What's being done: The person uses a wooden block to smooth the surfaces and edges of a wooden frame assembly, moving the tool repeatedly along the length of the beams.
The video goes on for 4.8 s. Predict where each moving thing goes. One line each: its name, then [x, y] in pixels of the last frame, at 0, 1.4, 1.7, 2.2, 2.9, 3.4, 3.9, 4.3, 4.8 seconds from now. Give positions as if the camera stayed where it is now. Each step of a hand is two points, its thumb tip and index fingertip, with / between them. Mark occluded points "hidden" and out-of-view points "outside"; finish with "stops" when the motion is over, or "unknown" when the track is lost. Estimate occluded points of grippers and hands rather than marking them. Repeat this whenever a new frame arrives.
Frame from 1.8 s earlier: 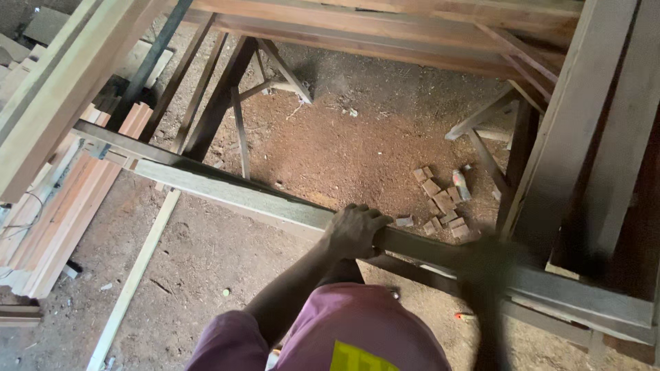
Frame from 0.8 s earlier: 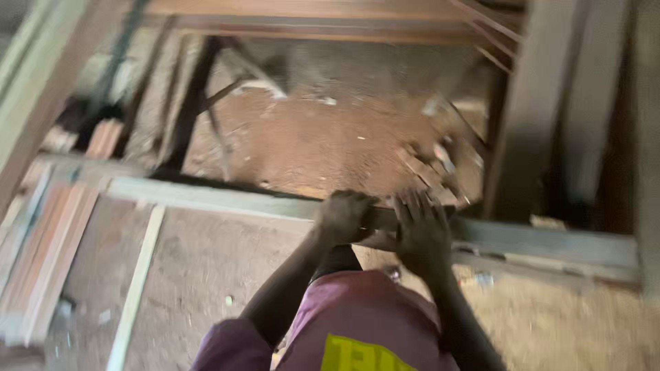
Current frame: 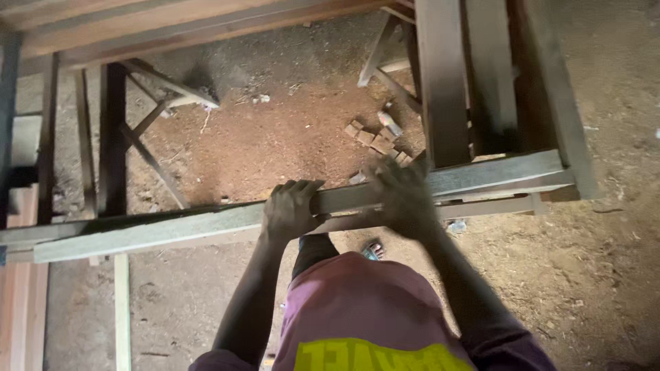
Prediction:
long pale wooden beam: [325, 201] [318, 203] [307, 205] [286, 208] [276, 212] [276, 214] [285, 207] [262, 205] [249, 200]
small dark sanding block: hidden hidden hidden [324, 188] [383, 183] [308, 208] [303, 203] [276, 197] [249, 196]
left hand: [328, 217]/[321, 182] [259, 229]/[233, 200] [266, 231]/[240, 201] [271, 226]/[248, 192] [263, 237]/[240, 191] [251, 237]/[230, 202] [253, 228]/[234, 199] [239, 217]/[220, 182] [188, 223]/[164, 198]
right hand: [404, 185]/[402, 164] [362, 186]/[354, 163] [342, 195]/[331, 170] [289, 199]/[274, 172] [367, 158]/[378, 154] [283, 205]/[293, 177] [278, 189]/[288, 172] [259, 194]/[270, 169] [233, 196]/[241, 170]

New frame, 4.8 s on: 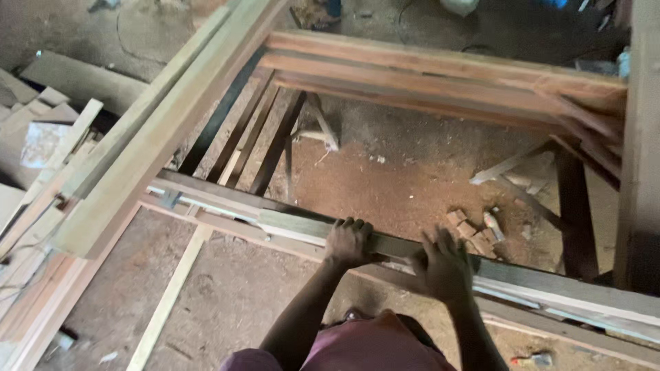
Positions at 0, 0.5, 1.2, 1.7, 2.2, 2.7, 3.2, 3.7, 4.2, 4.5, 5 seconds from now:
long pale wooden beam: [459, 266] [463, 264] [476, 268] [461, 265] [459, 268] [452, 264] [439, 260] [436, 256] [428, 255] [429, 255] [437, 257]
small dark sanding block: [454, 262] [463, 260] [521, 281] [508, 275] [469, 268] hidden hidden hidden hidden [404, 245] [416, 246]
left hand: [387, 261]/[368, 229] [388, 261]/[366, 231] [390, 264]/[369, 232] [389, 264]/[367, 227] [387, 265]/[366, 231] [388, 260]/[366, 226] [383, 257]/[363, 230] [383, 249]/[366, 226] [385, 259]/[363, 228] [382, 254]/[362, 227] [377, 259]/[375, 205]
right hand: [439, 255]/[450, 236] [455, 250]/[468, 245] [464, 253]/[485, 242] [462, 257]/[478, 252] [421, 260]/[434, 249] [400, 248]/[416, 230] [369, 252]/[391, 219] [366, 242]/[390, 234] [493, 248]/[531, 240] [371, 245]/[392, 212] [410, 247]/[429, 230]

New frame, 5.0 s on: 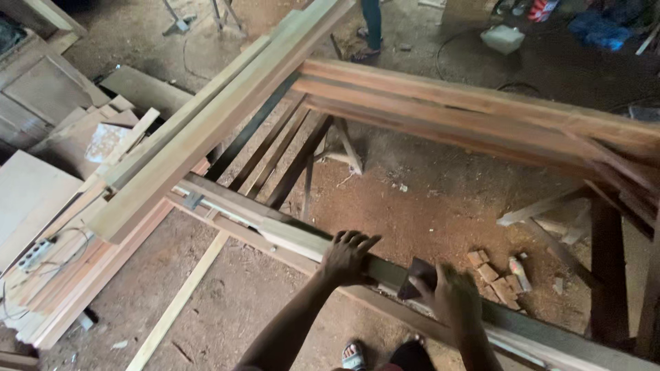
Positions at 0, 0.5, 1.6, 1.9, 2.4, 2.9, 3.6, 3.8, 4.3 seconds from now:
small dark sanding block: [418, 279] [434, 277] [335, 248] hidden hidden hidden [317, 245] hidden hidden
left hand: [376, 287]/[380, 232] [452, 332]/[455, 261] [352, 254]/[347, 257] [400, 277]/[393, 263] [403, 281]/[389, 256] [410, 284]/[391, 245] [354, 246]/[333, 236] [410, 294]/[394, 253] [409, 287]/[394, 253]
right hand: [411, 280]/[434, 265] [431, 287]/[436, 283] [420, 299]/[429, 268] [427, 302]/[434, 270] [424, 304]/[429, 267] [418, 298]/[425, 266] [414, 302]/[420, 266] [416, 298]/[415, 259] [425, 303]/[426, 273]

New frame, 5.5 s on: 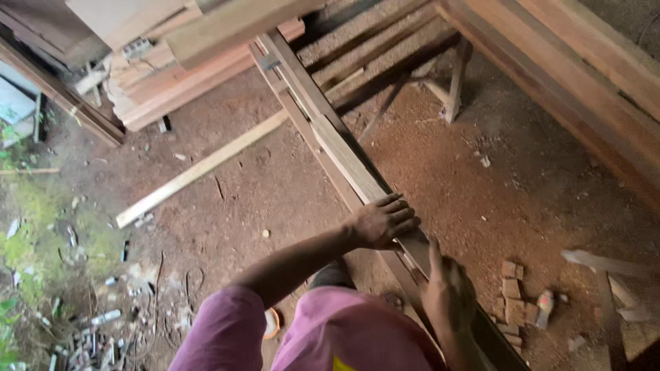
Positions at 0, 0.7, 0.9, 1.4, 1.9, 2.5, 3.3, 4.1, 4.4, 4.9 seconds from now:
long pale wooden beam: [438, 278] [435, 265] [431, 267] [427, 258] [420, 249] [420, 244] [424, 246] [428, 240] stops
small dark sanding block: [397, 222] [352, 154] [387, 198] [395, 220] [366, 176] [336, 132] [395, 210] [351, 139] [370, 170] [366, 158]
left hand: [405, 258]/[423, 219] [378, 194]/[379, 160] [385, 229]/[403, 184] [387, 224]/[400, 186] [367, 183]/[373, 154] [360, 152]/[362, 136] [393, 211]/[405, 188] [371, 155]/[364, 151] [384, 185]/[385, 168] [382, 173]/[385, 159]
right hand: [428, 275]/[438, 238] [406, 235]/[436, 206] [402, 241]/[426, 231] [408, 233]/[425, 226] [397, 230]/[420, 222] [393, 227]/[422, 210] [392, 227]/[424, 208] [394, 221]/[428, 207] [397, 227]/[430, 205] [394, 221]/[429, 206]

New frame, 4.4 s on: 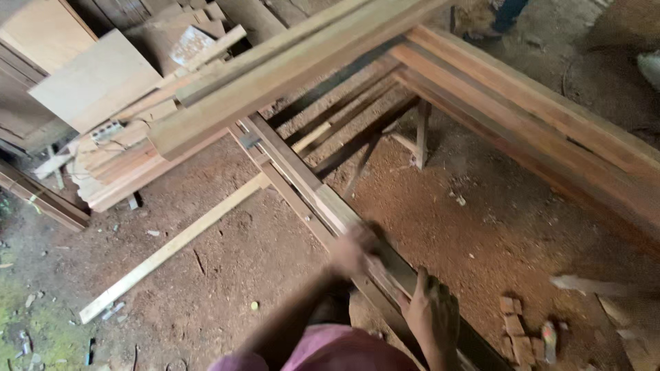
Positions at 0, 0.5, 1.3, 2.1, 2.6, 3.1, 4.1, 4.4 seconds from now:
small dark sanding block: [363, 239] [358, 229] [383, 257] [337, 204] [342, 214] [340, 209] [345, 217] [380, 255]
left hand: [380, 254]/[377, 235] [376, 243]/[376, 227] [389, 270]/[387, 235] [361, 220]/[351, 196] [359, 230]/[354, 210] [354, 212]/[361, 201] [352, 231]/[364, 220] [391, 278]/[395, 245]

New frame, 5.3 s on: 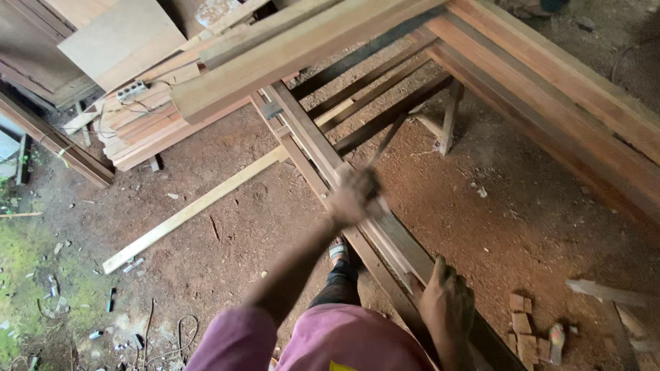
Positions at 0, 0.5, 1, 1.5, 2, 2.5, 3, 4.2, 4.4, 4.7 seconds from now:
long pale wooden beam: [447, 292] [446, 294] [454, 320] [475, 363] [461, 359] outside outside outside outside outside
small dark sanding block: [363, 190] [363, 189] [428, 270] [441, 300] [396, 268] [411, 297] [429, 326] outside hidden hidden
left hand: [389, 213]/[378, 187] [390, 219]/[383, 187] [427, 250]/[437, 228] [352, 247]/[369, 208] [357, 267]/[381, 241] [383, 286]/[410, 260] [399, 281]/[415, 272] [429, 305]/[431, 287] [452, 353]/[460, 336] outside/[478, 365]
right hand: [410, 276]/[445, 258] [413, 278]/[445, 257] [409, 271]/[441, 249] [423, 279]/[457, 275] [393, 274]/[416, 267] [424, 311]/[444, 302] outside/[487, 365] outside outside outside

